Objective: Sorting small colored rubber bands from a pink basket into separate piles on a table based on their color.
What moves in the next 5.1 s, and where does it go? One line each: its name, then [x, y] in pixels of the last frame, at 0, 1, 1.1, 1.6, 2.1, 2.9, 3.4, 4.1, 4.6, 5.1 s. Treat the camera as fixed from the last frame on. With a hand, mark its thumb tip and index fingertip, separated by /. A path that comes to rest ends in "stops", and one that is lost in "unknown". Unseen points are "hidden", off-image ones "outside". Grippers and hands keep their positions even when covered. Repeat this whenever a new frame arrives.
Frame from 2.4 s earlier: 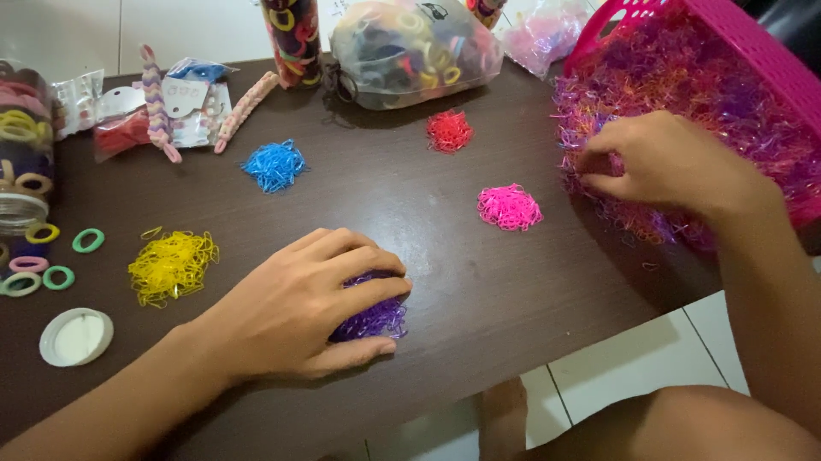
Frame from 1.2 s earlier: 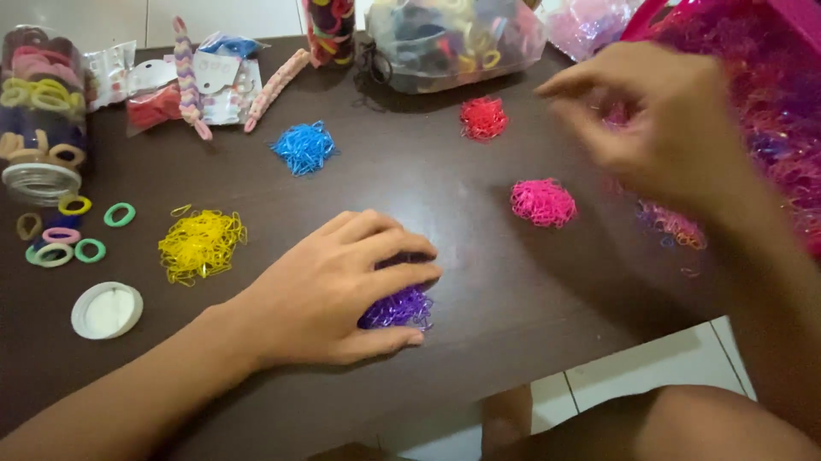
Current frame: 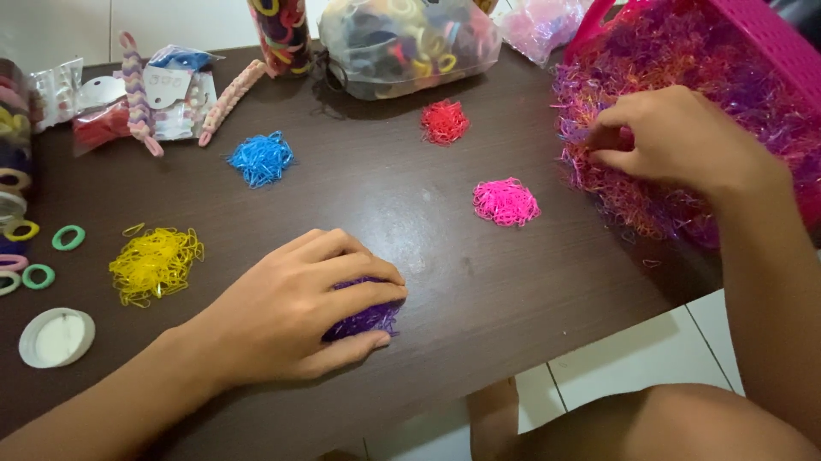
yellow rubber band: hidden hidden hidden hidden hidden [361, 250] [329, 237] [220, 228] [157, 224] [157, 224]
reddish-pink rubber band: hidden [442, 213] [409, 236] [378, 253] [375, 244] [370, 244] [382, 239] hidden hidden hidden
left hand: [381, 336]/[402, 298] [378, 283]/[380, 241] [381, 282]/[380, 244] [367, 264]/[371, 250] [360, 261]/[366, 239] [350, 249]/[352, 246] [324, 229]/[322, 227] [166, 198]/[149, 198] [332, 255]/[336, 243] [340, 251]/[341, 239]
right hand: [605, 162]/[598, 143] [453, 221]/[445, 226] [422, 241]/[413, 246] [392, 257]/[386, 266] [392, 247]/[381, 255] [381, 252]/[373, 254] [393, 240]/[387, 247] [592, 112]/[605, 107] [562, 143]/[568, 121] [528, 130]/[523, 122]

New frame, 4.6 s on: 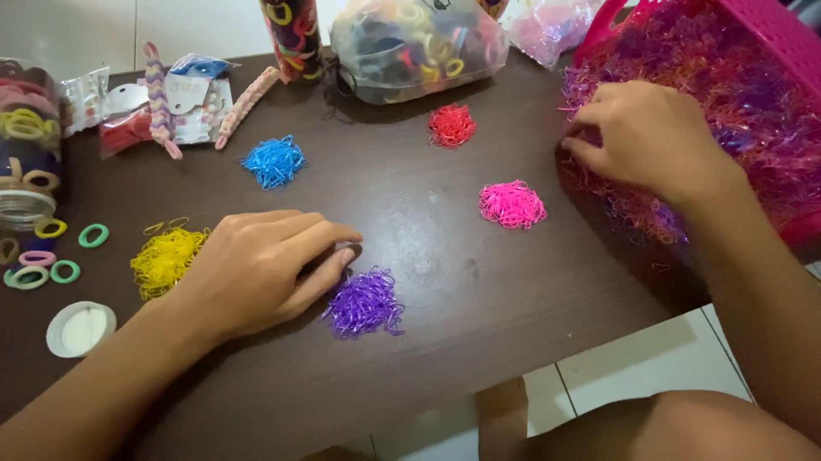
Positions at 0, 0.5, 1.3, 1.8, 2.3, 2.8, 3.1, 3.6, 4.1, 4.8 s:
blue rubber band: hidden hidden [337, 195] [272, 143] hidden hidden hidden hidden hidden hidden
left hand: [341, 254]/[345, 243] [349, 250]/[350, 239] [317, 203]/[329, 195] [242, 165]/[262, 139] [291, 193]/[295, 149] [331, 245]/[352, 227] [337, 246]/[353, 228] stops
right hand: [573, 144]/[580, 122] [538, 131]/[533, 123] [424, 227]/[416, 191] [598, 108]/[592, 88] [562, 106]/[568, 86] [497, 98]/[501, 92] [469, 99]/[464, 94] [476, 101]/[474, 99] [510, 131]/[503, 117] [581, 103]/[574, 87]

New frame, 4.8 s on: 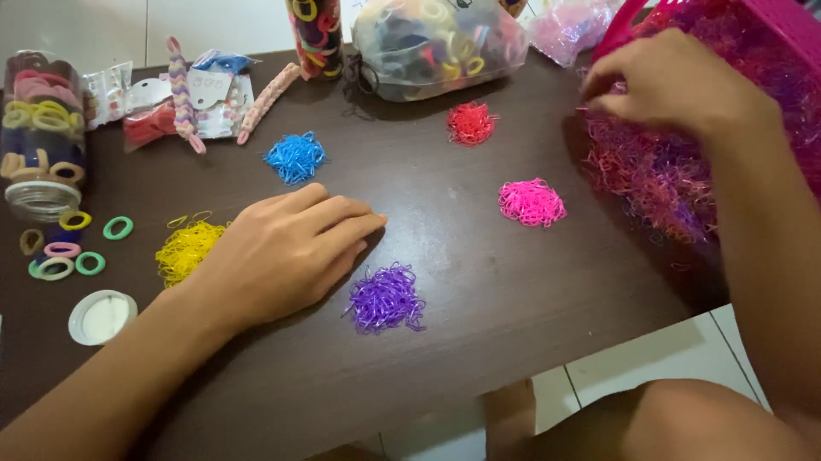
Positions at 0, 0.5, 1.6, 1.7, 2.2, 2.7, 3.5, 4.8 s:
left hand: [361, 242]/[375, 224] [360, 241]/[376, 221] [361, 241]/[378, 220] [362, 241]/[378, 221] [360, 244]/[376, 224] [411, 327]/[418, 242] [411, 329]/[418, 318] [412, 334]/[431, 270]
right hand: [597, 107]/[589, 91] [586, 110]/[594, 92] [557, 123]/[569, 106] [547, 139]/[553, 128] [501, 240]/[486, 183] [505, 220]/[498, 205] [615, 125]/[600, 114] [611, 110]/[600, 93]

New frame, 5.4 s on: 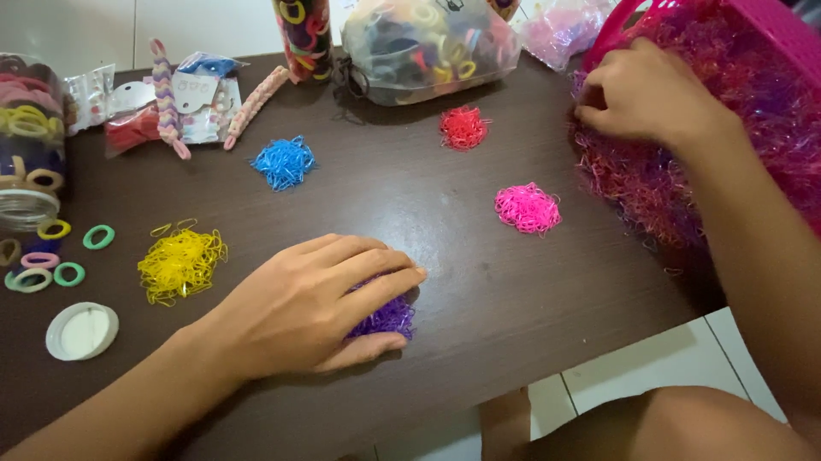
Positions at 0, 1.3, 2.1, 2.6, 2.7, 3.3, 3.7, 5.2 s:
left hand: [404, 338]/[421, 274] [401, 335]/[418, 273] [402, 336]/[420, 274] [370, 262]/[383, 189] [360, 252]/[382, 191] [402, 335]/[411, 309] [403, 331]/[411, 313] [405, 340]/[412, 315]
right hand: [584, 112]/[596, 103] [584, 106]/[583, 92] [568, 103]/[560, 87] [510, 155]/[512, 144] [456, 213]/[453, 204] [602, 98]/[594, 77] [625, 152]/[601, 135] [596, 100]/[600, 92]

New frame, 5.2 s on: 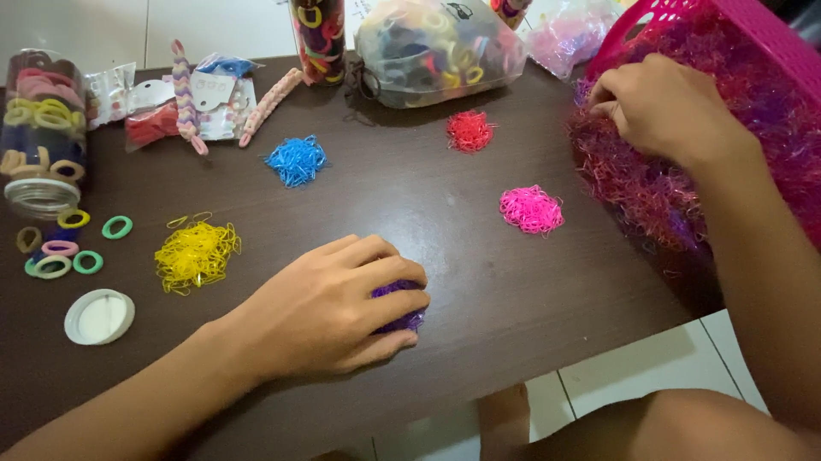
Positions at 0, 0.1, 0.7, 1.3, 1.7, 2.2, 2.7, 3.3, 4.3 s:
yellow rubber band: hidden hidden hidden hidden hidden [538, 142] [412, 274] [217, 223] hidden
left hand: [412, 334]/[418, 309] [410, 332]/[417, 307] [409, 332]/[417, 309] [410, 334]/[421, 308] [412, 334]/[419, 308] [416, 323]/[429, 266] [405, 288]/[405, 268] [201, 221]/[192, 217] [360, 267]/[329, 272]
right hand: [598, 106]/[602, 99] [597, 104]/[603, 102] [594, 113]/[595, 96] [586, 124]/[593, 100] [582, 111]/[590, 105] [548, 145]/[541, 137] [429, 287]/[431, 266] [626, 124]/[607, 104] [598, 128]/[595, 115]

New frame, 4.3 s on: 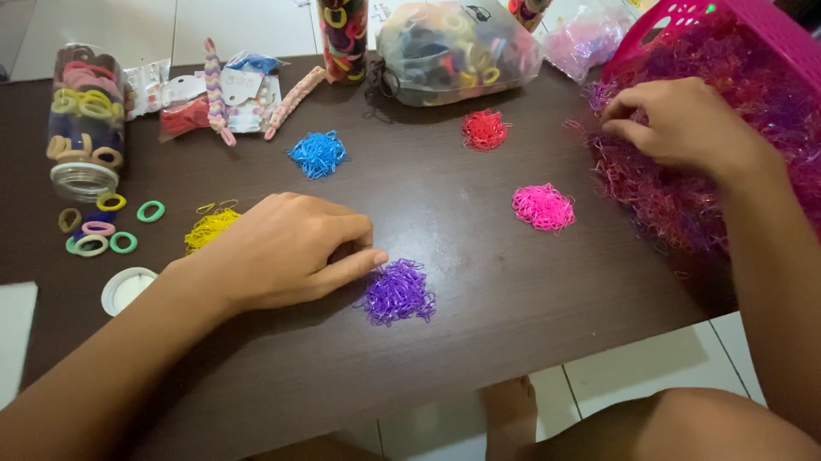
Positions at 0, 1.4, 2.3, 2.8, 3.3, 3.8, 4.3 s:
left hand: [376, 256]/[345, 261] [383, 233]/[383, 226] [299, 153]/[309, 123] [361, 217]/[369, 205] [370, 231]/[369, 227] [370, 231]/[366, 227] [365, 236]/[368, 226]
right hand: [614, 129]/[611, 117] [421, 238]/[406, 208] [574, 120]/[576, 106] [589, 117]/[599, 99] [512, 122]/[511, 111] [569, 87]/[557, 79] [595, 119]/[600, 100]

